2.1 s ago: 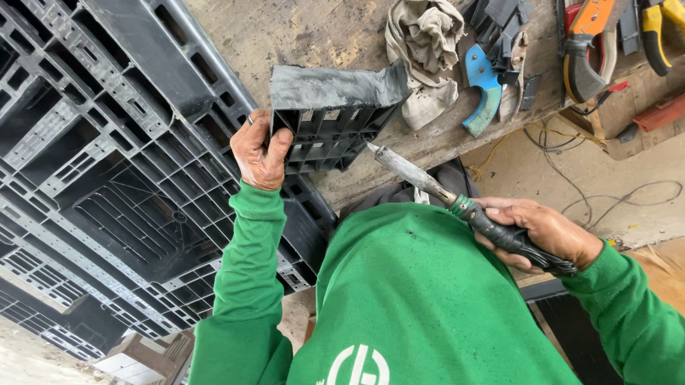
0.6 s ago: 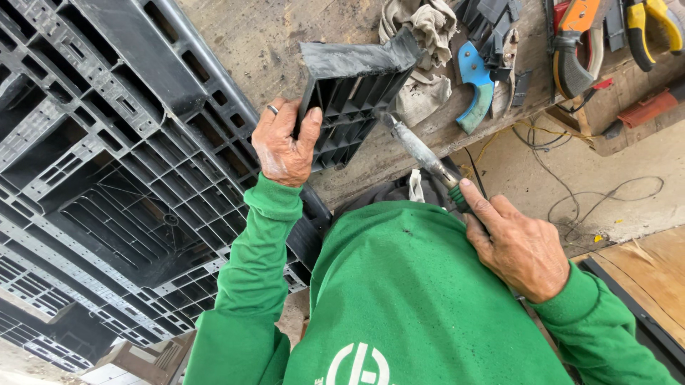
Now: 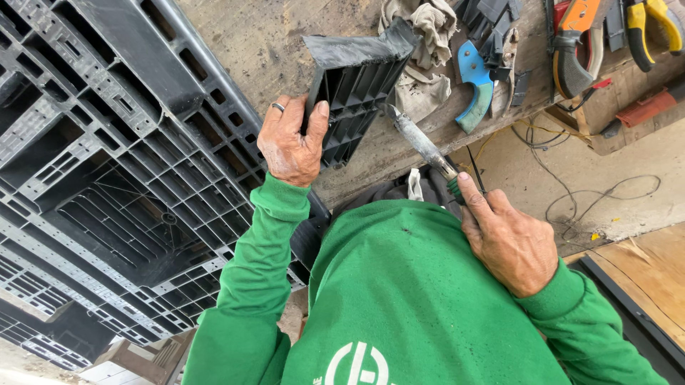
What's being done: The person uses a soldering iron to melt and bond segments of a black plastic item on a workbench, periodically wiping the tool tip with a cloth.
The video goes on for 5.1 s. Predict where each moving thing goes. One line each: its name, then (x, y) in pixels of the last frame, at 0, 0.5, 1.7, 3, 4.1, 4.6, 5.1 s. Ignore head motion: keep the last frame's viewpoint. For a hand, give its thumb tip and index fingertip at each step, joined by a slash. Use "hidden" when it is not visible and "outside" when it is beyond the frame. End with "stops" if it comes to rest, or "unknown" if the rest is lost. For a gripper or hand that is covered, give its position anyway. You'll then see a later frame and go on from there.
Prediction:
black ribbed plastic piece: (355, 92) (344, 94) (350, 94) (321, 77) (322, 80) (324, 93) (339, 114)
soldering iron with green and black handle: (453, 180) (456, 180) (458, 175) (456, 168) (437, 148) (457, 135) (473, 134)
left hand: (324, 104)/(309, 97) (314, 103)/(301, 103) (319, 107)/(306, 100) (277, 38)/(263, 63) (281, 49)/(270, 76) (280, 69)/(272, 89) (332, 128)/(296, 107)
right hand: (461, 215)/(461, 174) (465, 216)/(465, 176) (473, 211)/(469, 170) (469, 198)/(471, 161) (451, 173)/(447, 138) (473, 163)/(470, 129) (483, 155)/(479, 117)

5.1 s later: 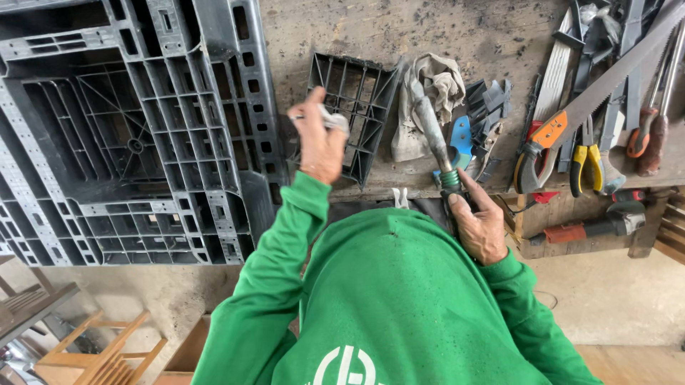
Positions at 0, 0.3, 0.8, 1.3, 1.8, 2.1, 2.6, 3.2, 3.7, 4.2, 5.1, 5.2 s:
black ribbed plastic piece: (351, 112) (334, 123) (342, 127) (354, 118) (361, 101) (366, 99) (366, 97) (362, 105) (362, 125) (356, 129) stops
soldering iron with green and black handle: (447, 174) (459, 169) (464, 160) (473, 162) (445, 164) (444, 160) (434, 158) (448, 158) (437, 165) (438, 156) (437, 159) (436, 165)
small white cloth scrap: (334, 120) (382, 133) (387, 135) (395, 124) (331, 112) (335, 111) (332, 109) (351, 77) (387, 81) (349, 42) (344, 44) (344, 50)
left hand: (339, 122)/(320, 88) (384, 145)/(377, 123) (390, 156)/(389, 137) (398, 132)/(389, 129) (355, 119)/(307, 94) (366, 118)/(318, 96) (366, 115)/(319, 94) (346, 73)/(348, 61) (382, 79)/(389, 76) (362, 45)/(356, 33) (356, 47)/(351, 37) (354, 40)/(354, 22)
right hand: (449, 192)/(456, 164) (464, 189)/(471, 161) (475, 184)/(475, 156) (480, 181)/(481, 151) (457, 189)/(454, 156) (455, 189)/(454, 153) (445, 183)/(447, 149) (450, 183)/(462, 159) (434, 187)/(451, 165) (435, 180)/(449, 160) (432, 182)/(450, 161) (432, 188)/(450, 166)

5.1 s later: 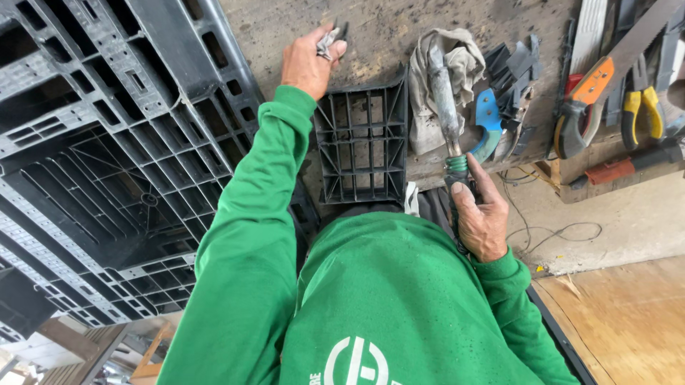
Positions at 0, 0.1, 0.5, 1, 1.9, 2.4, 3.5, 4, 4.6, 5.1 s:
black ribbed plastic piece: (362, 141) (362, 141) (362, 141) (360, 140) (331, 102) (316, 111) (305, 143) (317, 164) (308, 145) (325, 149)
soldering iron with green and black handle: (456, 158) (456, 165) (453, 195) (433, 205) (440, 235) (426, 220) (406, 226) (402, 225) (397, 223) (420, 252)
small white cloth scrap: (326, 44) (329, 55) (295, 141) (312, 153) (283, 148) (273, 160) (260, 180) (256, 185) (262, 148) (261, 154)
thin black plastic sliver: (344, 30) (346, 32) (338, 46) stops
left hand: (340, 45)/(332, 32) (338, 43)/(334, 21) (312, 134)/(310, 148) (329, 148)/(328, 148) (299, 140)/(292, 124) (292, 150)/(282, 128) (296, 174)/(278, 145) (300, 194)/(253, 133) (309, 156)/(269, 105) (310, 156)/(274, 111)
right hand: (456, 186)/(471, 156) (457, 192)/(471, 161) (459, 226)/(468, 191) (445, 235)/(445, 198) (459, 261)/(445, 236) (453, 235)/(423, 222) (432, 237)/(404, 233) (428, 241)/(400, 227) (422, 237)/(407, 251) (429, 292)/(434, 237)

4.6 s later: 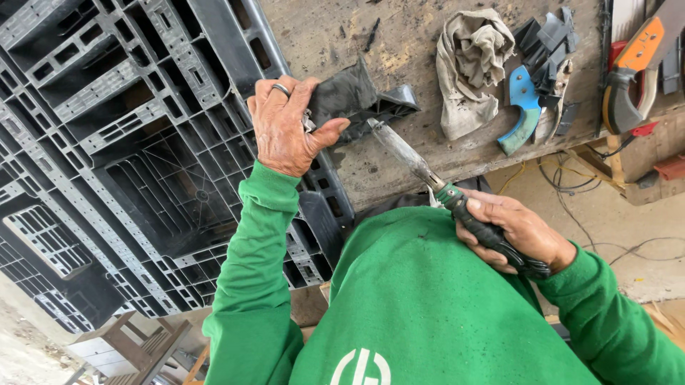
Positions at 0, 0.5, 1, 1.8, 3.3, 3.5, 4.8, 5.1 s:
black ribbed plastic piece: (348, 104) (361, 102) (381, 117) (389, 114) (385, 109) (385, 110) (415, 66) (419, 63)
soldering iron with green and black handle: (445, 192) (471, 218) (468, 215) (466, 207) (466, 208) (465, 208) (477, 182) (478, 183)
small white cloth scrap: (308, 122) (307, 125) (338, 155) (347, 155) (343, 155) (342, 156) (372, 110) (373, 110)
left hand: (352, 126)/(313, 82) (352, 124)/(318, 84) (380, 145)/(335, 112) (386, 145)/(342, 112) (382, 143)/(340, 110) (382, 144)/(340, 111) (414, 102)/(368, 55) (416, 100)/(370, 52)
right hand: (473, 205)/(458, 222) (483, 260)/(486, 201) (480, 259)/(480, 208) (472, 261)/(476, 206) (476, 255)/(476, 203) (476, 255)/(477, 203) (484, 227)/(491, 167) (485, 230)/(495, 167)

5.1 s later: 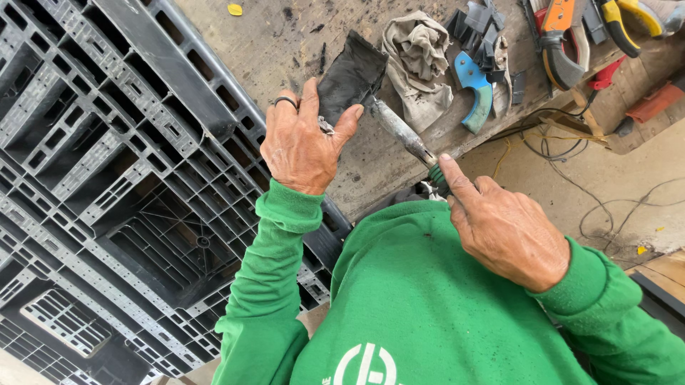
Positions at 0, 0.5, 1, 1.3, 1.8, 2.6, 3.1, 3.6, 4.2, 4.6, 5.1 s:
black ribbed plastic piece: (352, 78) (354, 80) (324, 86) (325, 84) (344, 83) (342, 91) (341, 94) (331, 105) (328, 110) (333, 111) (353, 89)
soldering iron with green and black handle: (435, 168) (434, 170) (451, 180) (430, 178) (426, 167) (427, 177) (427, 176) (441, 190) (418, 180) (421, 179) (435, 187)
small white cloth scrap: (325, 126) (329, 129) (277, 104) (280, 103) (314, 123) (310, 131) (310, 133) (287, 133) (283, 141) (297, 146) (326, 129)
left hand: (359, 109)/(310, 80) (361, 113)/(311, 83) (313, 88)/(272, 70) (316, 88)/(274, 69) (348, 108)/(298, 81) (346, 117)/(300, 85) (347, 121)/(300, 87) (322, 118)/(281, 90) (318, 126)/(277, 101) (329, 129)/(285, 107) (357, 110)/(307, 93)
right hand: (452, 208)/(445, 150) (453, 208)/(449, 155) (469, 218)/(465, 169) (448, 213)/(440, 165) (446, 207)/(437, 160) (441, 226)/(434, 167) (445, 218)/(432, 164) (460, 229)/(450, 180) (439, 218)/(425, 171) (441, 224)/(429, 174) (455, 230)/(443, 179)

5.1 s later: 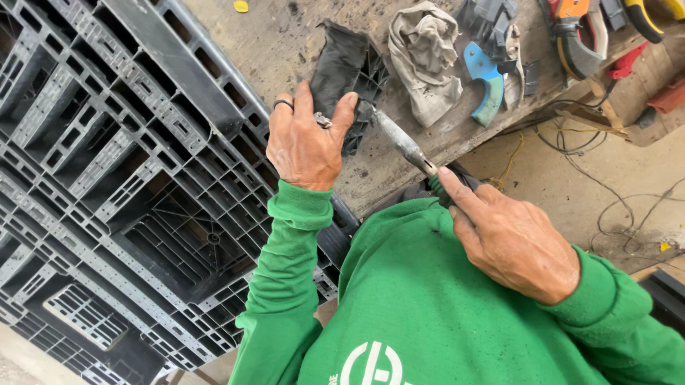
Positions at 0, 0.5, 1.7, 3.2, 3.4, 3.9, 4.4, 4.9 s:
black ribbed plastic piece: (348, 77) (362, 69) (323, 86) (330, 109) (329, 111) (328, 112) (322, 114) (323, 120)
soldering iron with green and black handle: (433, 176) (438, 169) (445, 177) (401, 188) (402, 190) (402, 193) (414, 189) (427, 173)
small white cloth scrap: (322, 120) (338, 118) (276, 107) (303, 151) (302, 152) (302, 153) (292, 150) (288, 157)
left hand: (352, 99)/(302, 84) (371, 97)/(317, 77) (306, 84)/(274, 83) (330, 133)/(289, 115) (330, 132)/(289, 115) (329, 132)/(287, 115) (318, 132)/(278, 114) (318, 141)/(279, 124)
right hand: (455, 219)/(442, 167) (463, 212)/(449, 152) (466, 212)/(456, 165) (422, 235)/(407, 183) (423, 239)/(405, 183) (420, 238)/(403, 184) (439, 218)/(425, 180) (458, 174)/(428, 164)

